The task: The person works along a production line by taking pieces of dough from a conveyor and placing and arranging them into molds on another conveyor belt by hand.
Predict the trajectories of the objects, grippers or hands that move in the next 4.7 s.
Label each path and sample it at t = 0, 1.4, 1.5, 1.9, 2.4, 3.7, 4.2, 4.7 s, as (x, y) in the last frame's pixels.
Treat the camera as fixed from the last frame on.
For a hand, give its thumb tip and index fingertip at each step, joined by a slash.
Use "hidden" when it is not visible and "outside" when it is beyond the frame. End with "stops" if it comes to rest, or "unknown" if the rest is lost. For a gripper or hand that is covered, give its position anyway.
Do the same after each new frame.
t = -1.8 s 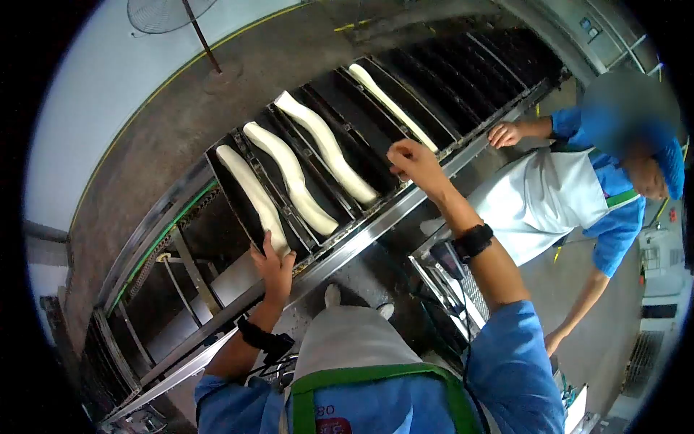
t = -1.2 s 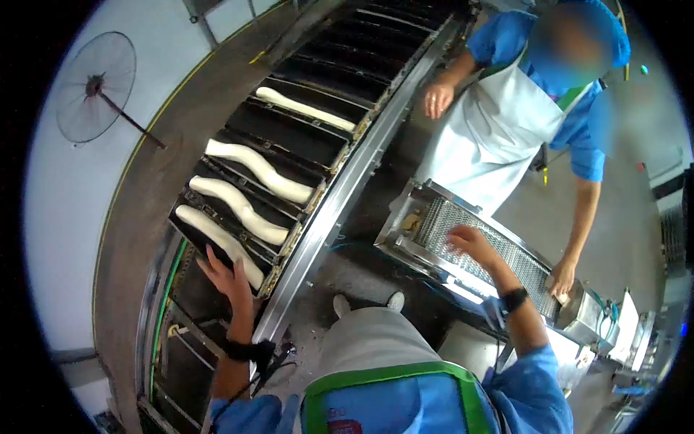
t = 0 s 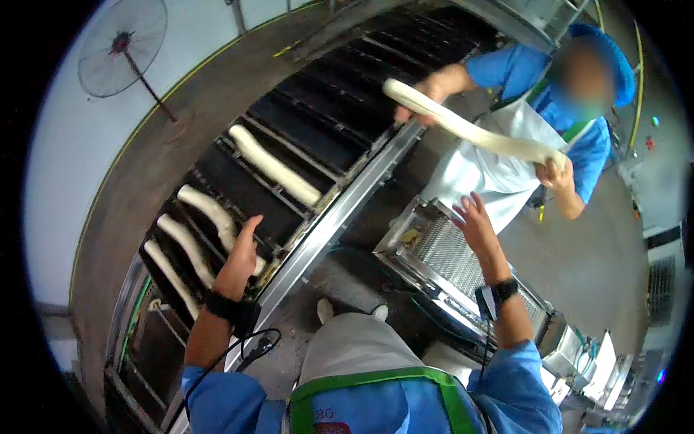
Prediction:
black five-slot mold tray: (230, 222) (182, 291) (181, 279) (146, 406) stops
left hand: (259, 218)/(260, 220) (200, 255)/(201, 254) (187, 250)/(187, 247) (276, 189)/(277, 174) (354, 162)/(357, 145) (308, 230)/(291, 202) (296, 236)/(280, 211) (282, 227)/(270, 203)
right hand: (469, 203)/(470, 194) (411, 252)/(403, 247) (405, 246)/(397, 241) (479, 260)/(472, 256) (519, 297)/(520, 296) (539, 328)/(544, 329) (542, 325)/(546, 327) (536, 330)/(537, 327)

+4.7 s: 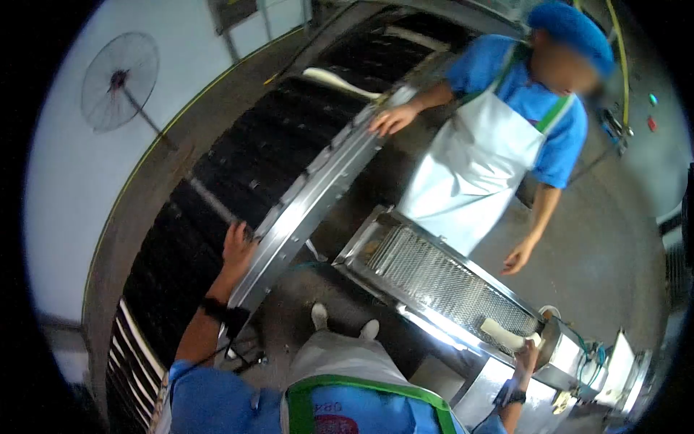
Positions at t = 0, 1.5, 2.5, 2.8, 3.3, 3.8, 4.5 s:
long dough log: (507, 336) (217, 202) stops
long dough log: hidden hidden hidden hidden hidden (540, 319) (517, 341)
black five-slot mold tray: (260, 163) (287, 133) (273, 140) (287, 130) (302, 114) (305, 109) (271, 146)
left hand: (253, 243)/(242, 223) (247, 254)/(247, 236) (257, 211)/(248, 210) (268, 193)/(259, 195) (280, 177)/(274, 170) (278, 174)/(272, 167) (260, 227)/(256, 220)
right hand: (523, 340)/(524, 338) (314, 216)/(312, 199) (516, 321)/(516, 321) (521, 313)/(521, 312) (525, 318)/(525, 318) (525, 318)/(523, 326) (526, 339)/(524, 339)

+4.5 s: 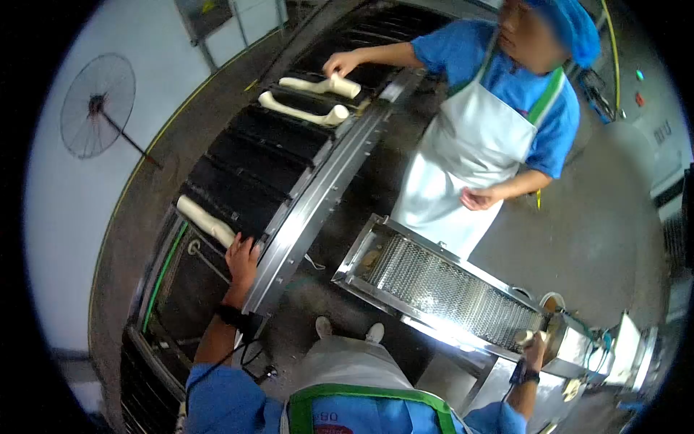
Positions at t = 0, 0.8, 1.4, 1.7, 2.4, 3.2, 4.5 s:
long dough log: (526, 337) (282, 180) (222, 197) (226, 187) (138, 414) stops
long dough log: hidden hidden hidden hidden (541, 313) (525, 314) (191, 263)
black five-slot mold tray: (258, 163) (222, 192) (251, 167) (263, 159) (263, 156) (235, 201) (140, 403)
left hand: (255, 248)/(250, 240) (267, 270)/(259, 260) (265, 260)/(257, 249) (264, 250)/(257, 245) (259, 238)/(251, 233) (246, 289)/(236, 274) (217, 297)/(224, 286)
right hand: (535, 335)/(532, 335) (333, 207)/(331, 189) (258, 223)/(256, 211) (265, 222)/(261, 198) (525, 298)/(526, 300) (523, 315)/(522, 315) (281, 275)/(279, 266)

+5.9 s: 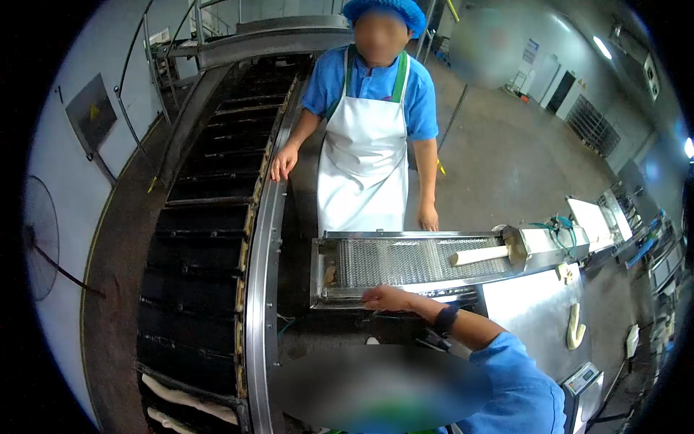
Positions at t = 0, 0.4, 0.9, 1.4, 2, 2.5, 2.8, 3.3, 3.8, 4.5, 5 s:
long dough log: (479, 256) (472, 260) (457, 275) (429, 257) (192, 310) (199, 294) stops
long dough log: hidden hidden hidden hidden hidden hidden hidden hidden (512, 227) (500, 261) (467, 208)
black five-slot mold tray: hidden hidden (213, 228) (213, 228) (213, 228) (208, 234) (216, 211) (219, 191) (209, 195) (219, 233) (215, 250)
left hand: (152, 404)/(148, 400) (178, 350)/(176, 341) (249, 346)/(246, 335) (235, 334)/(222, 327) (202, 327)/(202, 332) (202, 284)/(205, 289) (214, 270)/(220, 272) (223, 249)/(218, 244) (211, 248)/(210, 250) (234, 300)/(223, 287) (220, 304)/(220, 310)
right hand: (368, 304)/(365, 299) (466, 269)/(469, 253) (493, 273)/(492, 264) (444, 254)/(436, 248) (206, 323)/(211, 314) (297, 252)/(295, 255) (377, 234)/(374, 237) (487, 242)/(485, 245) (500, 240)/(502, 246) (507, 258)/(506, 258) (492, 216)/(485, 212)

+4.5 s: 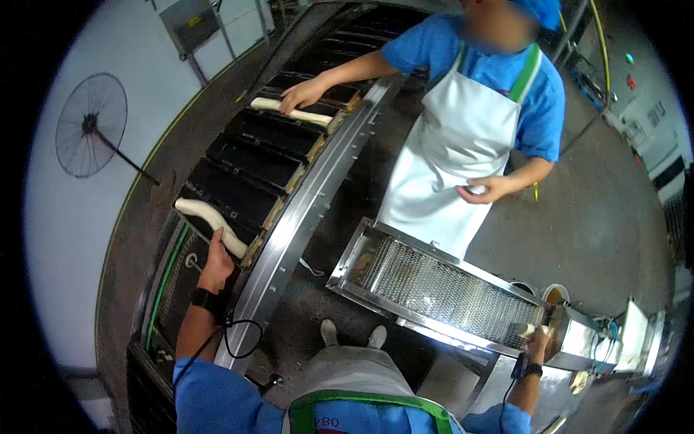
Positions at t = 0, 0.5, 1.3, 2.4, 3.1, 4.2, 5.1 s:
long dough log: (528, 331) (518, 278) (222, 197) (239, 179) stops
black five-slot mold tray: (255, 168) (236, 185) (225, 176) (300, 129) (308, 132) (323, 137) (271, 136)
left hand: (228, 245)/(227, 227) (214, 243)/(219, 245) (210, 246)/(208, 254) (264, 212)/(256, 195) (266, 206)/(261, 193) (266, 207)/(265, 197) (229, 209)/(235, 207)
right hand: (536, 331)/(536, 331) (539, 311)/(536, 297) (242, 222)/(233, 204) (524, 300)/(522, 300) (546, 318)/(544, 317) (543, 319)/(538, 324) (536, 313)/(534, 321)

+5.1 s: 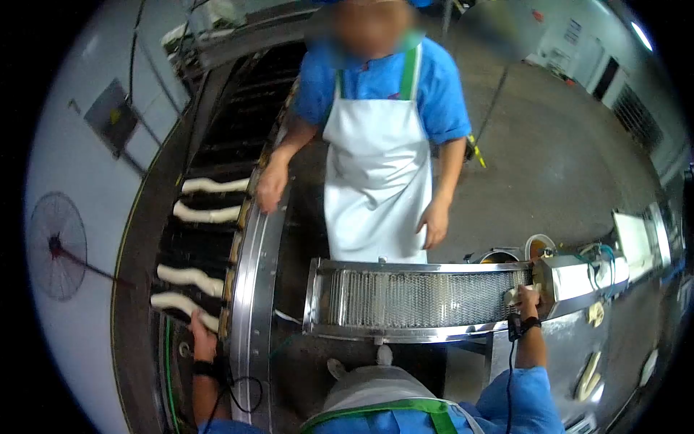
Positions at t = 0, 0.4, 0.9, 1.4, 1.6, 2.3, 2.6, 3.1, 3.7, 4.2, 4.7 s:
long dough log: (520, 295) (524, 324) (111, 358) (132, 396) (132, 396) (132, 396) (132, 396) (132, 396) (132, 396) (132, 396) hidden
long dough log: hidden hidden hidden hidden hidden (426, 374) (426, 374) (426, 374) (429, 342) (410, 348) (319, 361)
black five-slot mold tray: (200, 245) (185, 277) (121, 336) (125, 325) (131, 313) (163, 378) (141, 397) (141, 397) (141, 397) (141, 397) hidden
left hand: (197, 311)/(201, 307) (211, 324)/(202, 327) (189, 354)/(188, 344) (199, 355)/(195, 343) (198, 344)/(197, 340) (178, 414)/(176, 422) (181, 356)/(179, 357) (227, 288)/(226, 284) (251, 329)/(248, 326) (244, 333)/(242, 328) (242, 327)/(243, 321)
right hand: (520, 286)/(522, 293) (539, 318)/(539, 308) (261, 280)/(271, 255) (248, 281)/(247, 273) (294, 309)/(292, 303) (317, 312)/(318, 303) (365, 311)/(367, 303) (458, 331)/(461, 326) (486, 328)/(493, 307) (475, 321)/(476, 309) (433, 312)/(436, 299)

